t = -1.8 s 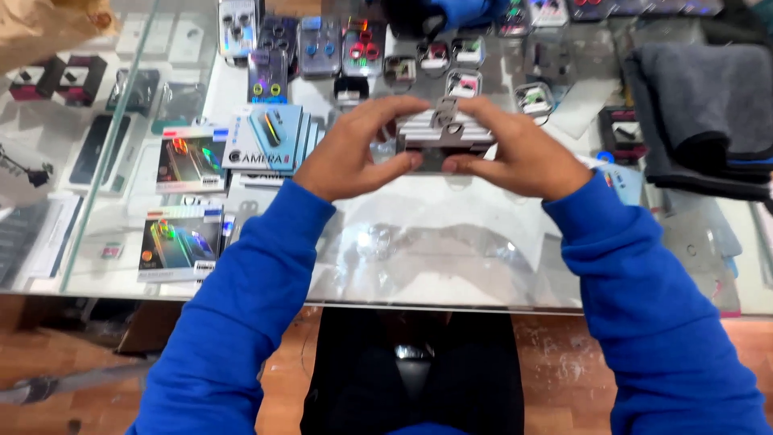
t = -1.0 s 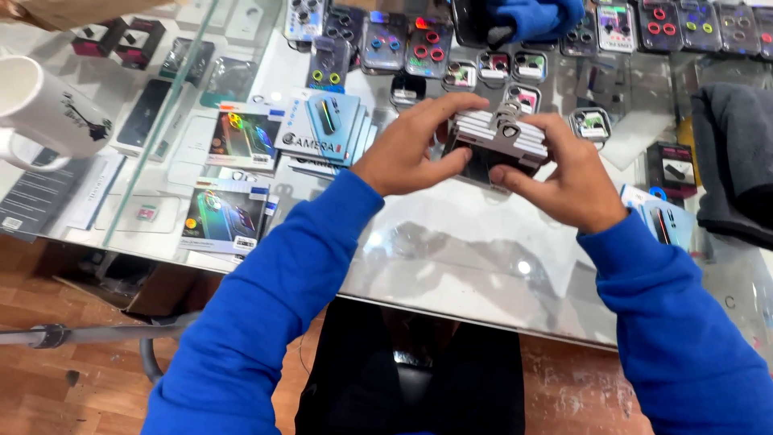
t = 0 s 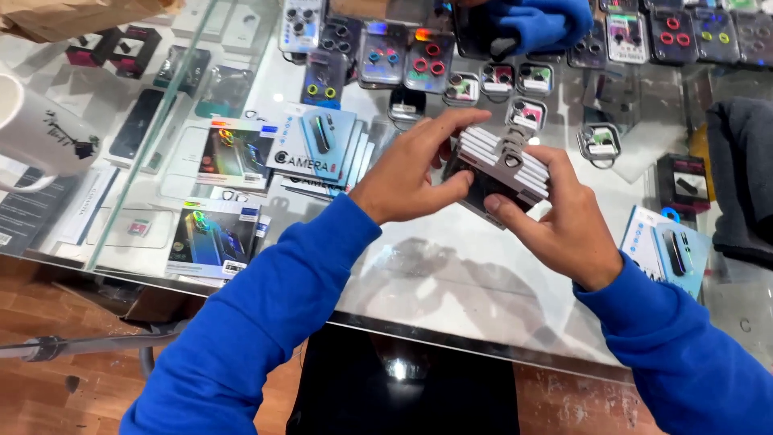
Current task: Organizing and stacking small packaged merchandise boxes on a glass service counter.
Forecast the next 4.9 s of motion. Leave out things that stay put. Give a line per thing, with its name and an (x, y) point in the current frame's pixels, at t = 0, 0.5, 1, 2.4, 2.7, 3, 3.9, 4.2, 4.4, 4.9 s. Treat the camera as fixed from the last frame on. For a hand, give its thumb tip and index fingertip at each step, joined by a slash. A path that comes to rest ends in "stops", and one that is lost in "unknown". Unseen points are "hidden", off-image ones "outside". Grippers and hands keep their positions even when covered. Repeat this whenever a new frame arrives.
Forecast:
stack of lens protector boxes: (500, 173) (495, 169) (491, 168) (515, 210) (516, 214) (515, 214) (515, 188) (503, 189) (503, 192) (502, 174)
left hand: (468, 177)/(482, 114) (468, 180)/(476, 129) (459, 182)/(467, 139) (472, 220)/(484, 174) (473, 222)/(484, 177) (472, 222)/(483, 177) (479, 200)/(484, 157) (470, 207)/(478, 155) (471, 194)/(478, 144) (471, 190)/(468, 141)
right hand: (492, 201)/(521, 154) (496, 197)/(523, 136) (499, 199)/(524, 142) (528, 250)/(560, 191) (524, 249)/(557, 193) (525, 249)/(557, 193) (521, 212)/(546, 153) (533, 195)/(546, 153) (579, 168)/(601, 135) (557, 148)/(544, 126)

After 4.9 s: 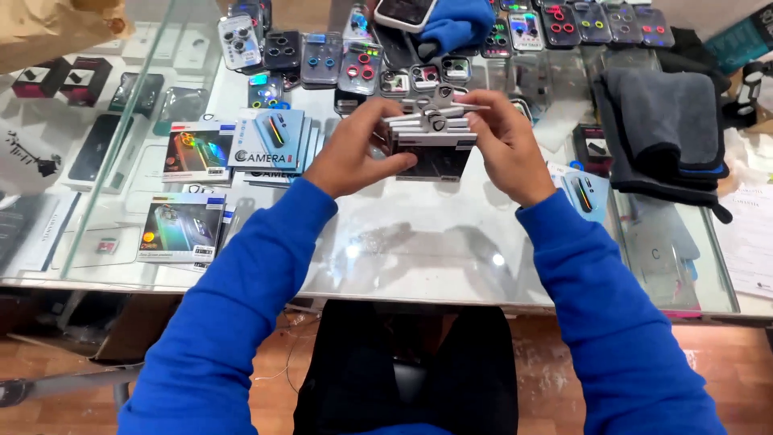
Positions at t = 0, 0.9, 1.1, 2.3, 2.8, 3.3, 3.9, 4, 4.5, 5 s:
stack of lens protector boxes: (432, 143) (427, 142) (422, 134) (432, 143) (424, 145) (426, 142) (425, 140) (425, 142) (423, 160) (422, 194)
smartphone in white case: (405, 11) (405, 11) (405, 11) (405, 11) (405, 11) (405, 11) (405, 11) (405, 11) (405, 11) outside
left hand: (409, 159)/(400, 118) (422, 138)/(405, 87) (397, 106)/(404, 97) (395, 157)/(411, 106) (390, 150)/(399, 105) (394, 155)/(390, 117) (392, 158)/(395, 102) (394, 157)/(397, 100) (388, 122)/(393, 98) (414, 11)/outside
right hand: (472, 116)/(459, 99) (419, 165)/(431, 118) (415, 163)/(429, 118) (434, 158)/(435, 107) (467, 133)/(473, 92) (462, 127)/(447, 106) (436, 156)/(435, 109) (435, 156)/(435, 111) (444, 156)/(435, 124) (441, 168)/(437, 148)

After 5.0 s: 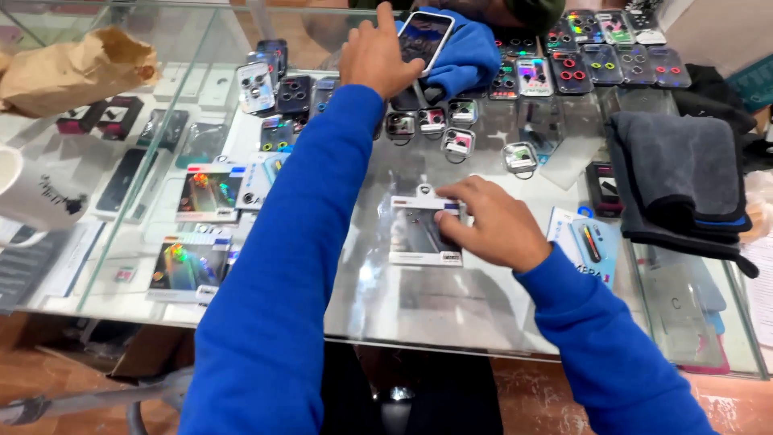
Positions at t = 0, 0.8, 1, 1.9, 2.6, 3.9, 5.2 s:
smartphone in white case: (422, 41) (418, 20) (413, 39) (350, 122) (359, 121) (339, 39) hidden
left hand: (418, 57)/(384, 8) (417, 49)/(404, 1) (389, 99)/(401, 17) (305, 145)/(278, 104) (310, 147)/(315, 119) (369, 61)/(288, 13) (408, 243)/(392, 198)
right hand: (437, 215)/(436, 193) (449, 184)/(455, 163) (486, 149)/(492, 120) (416, 160)/(375, 131) (424, 156)/(386, 134) (505, 121)/(465, 118) (424, 234)/(439, 198)

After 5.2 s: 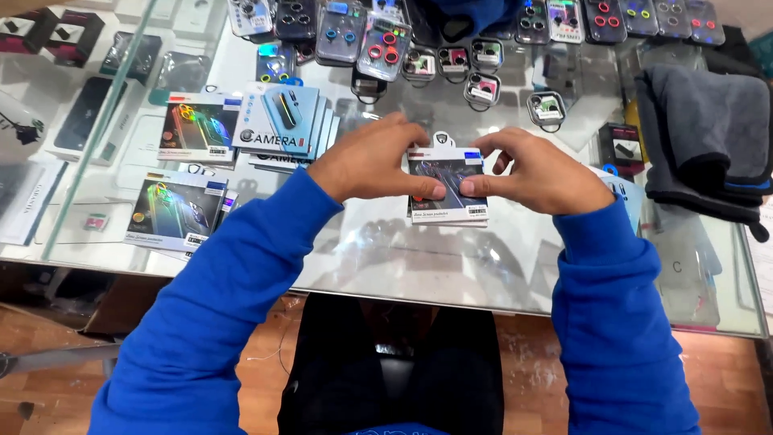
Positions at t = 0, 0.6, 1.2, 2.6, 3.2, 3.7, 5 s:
stack of lens protector boxes: (447, 186) (458, 134) (454, 137) (457, 136) (453, 140) (458, 136) (466, 136)
left hand: (445, 194)/(423, 145) (442, 171)/(422, 126) (453, 174)/(436, 120) (452, 169)/(438, 119) (452, 171)/(439, 119) (447, 164)/(439, 104) (436, 158)/(446, 106)
right hand: (461, 185)/(474, 148) (465, 168)/(481, 120) (456, 167)/(470, 101) (500, 55)/(532, 7) (537, 84)/outside (478, 159)/(481, 107) (483, 147)/(498, 105)

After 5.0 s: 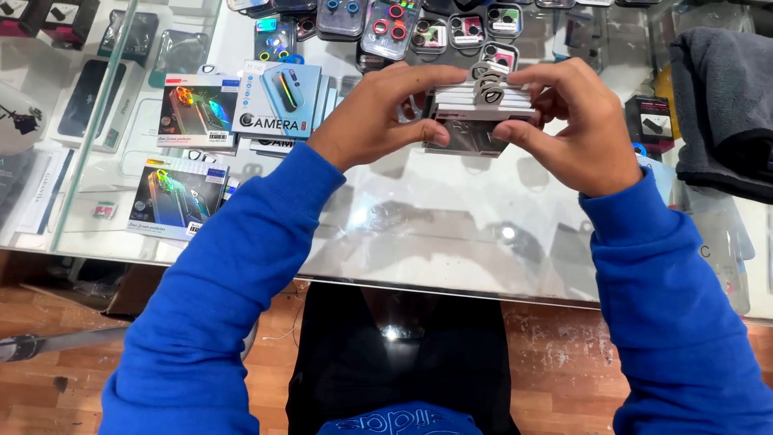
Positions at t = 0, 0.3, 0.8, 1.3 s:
stack of lens protector boxes: (481, 114) (455, 106) (473, 113) (472, 115)
single dark lens protector box: (481, 129) (534, 92) (480, 73) hidden
left hand: (447, 138)/(459, 80) (442, 118)/(451, 75) (444, 130)/(457, 38) (447, 137)/(458, 68)
right hand: (499, 126)/(516, 78) (599, 56)/(622, 36) (529, 90)/(510, 71) (491, 123)/(509, 79)

